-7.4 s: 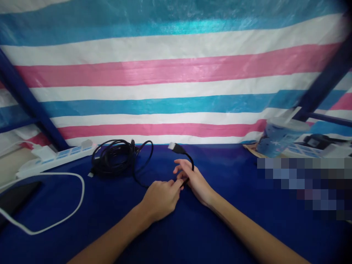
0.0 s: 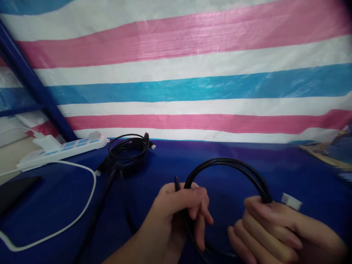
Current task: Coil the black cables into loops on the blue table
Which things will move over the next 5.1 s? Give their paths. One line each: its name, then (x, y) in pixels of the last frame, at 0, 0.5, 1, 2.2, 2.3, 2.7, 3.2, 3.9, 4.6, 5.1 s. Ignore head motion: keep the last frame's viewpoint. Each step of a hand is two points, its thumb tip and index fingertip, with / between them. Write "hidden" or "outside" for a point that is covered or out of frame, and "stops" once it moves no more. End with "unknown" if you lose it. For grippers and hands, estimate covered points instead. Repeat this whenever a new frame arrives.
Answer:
black HDMI cable: (215, 198) (210, 214) (210, 197) hidden hidden outside (249, 238) (238, 236) outside (229, 249)
left hand: (206, 191)/(189, 222) (230, 216)/(204, 246) (210, 195)/(182, 227) unknown

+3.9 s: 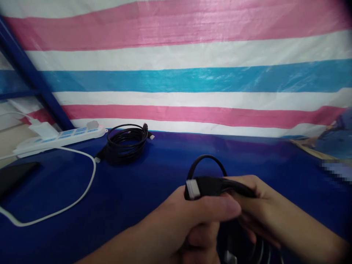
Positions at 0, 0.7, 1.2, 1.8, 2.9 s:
black HDMI cable: (228, 205) (248, 235) (220, 215) (226, 230) (220, 215)
right hand: (215, 193)/(221, 210) (262, 204)/(240, 170) (223, 205)/(215, 206) (224, 211)/(223, 221) (236, 227)/(250, 245)

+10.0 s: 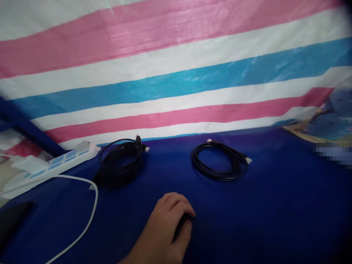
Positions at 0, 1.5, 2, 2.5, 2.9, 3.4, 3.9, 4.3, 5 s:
black HDMI cable: (120, 158) (120, 158) (120, 158) (120, 158) (121, 156) (153, 173) (178, 185) (192, 220) (206, 224)
left hand: (185, 221)/(196, 220) (190, 222)/(201, 222) (189, 223)/(200, 223) (169, 196)/(177, 194) (132, 165)/(130, 168) (198, 206)/(191, 205) (190, 184)/(184, 162) (208, 194)/(228, 215) (209, 217)/(213, 215)

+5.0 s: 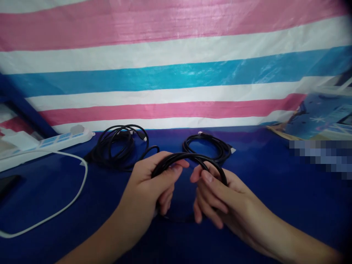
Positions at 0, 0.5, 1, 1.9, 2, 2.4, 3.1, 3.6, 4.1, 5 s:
black HDMI cable: (184, 180) (187, 184) (191, 175) (171, 150) (175, 153) (194, 171) (194, 176) (194, 188) (170, 159) (198, 205)
left hand: (185, 168)/(190, 169) (193, 170)/(189, 159) (195, 161)/(193, 157) (156, 135)/(145, 145) (156, 137)/(151, 144) (190, 165)/(194, 166) (198, 167)/(207, 185) (203, 177)/(175, 203) (144, 134)/(128, 172) (201, 170)/(234, 250)
right hand: (200, 167)/(194, 179) (196, 168)/(204, 187) (212, 149)/(210, 166) (239, 152)/(189, 149) (241, 165)/(192, 150) (199, 162)/(205, 181) (211, 156)/(204, 159) (195, 177)/(191, 174) (207, 189)/(181, 164) (215, 211)/(216, 228)

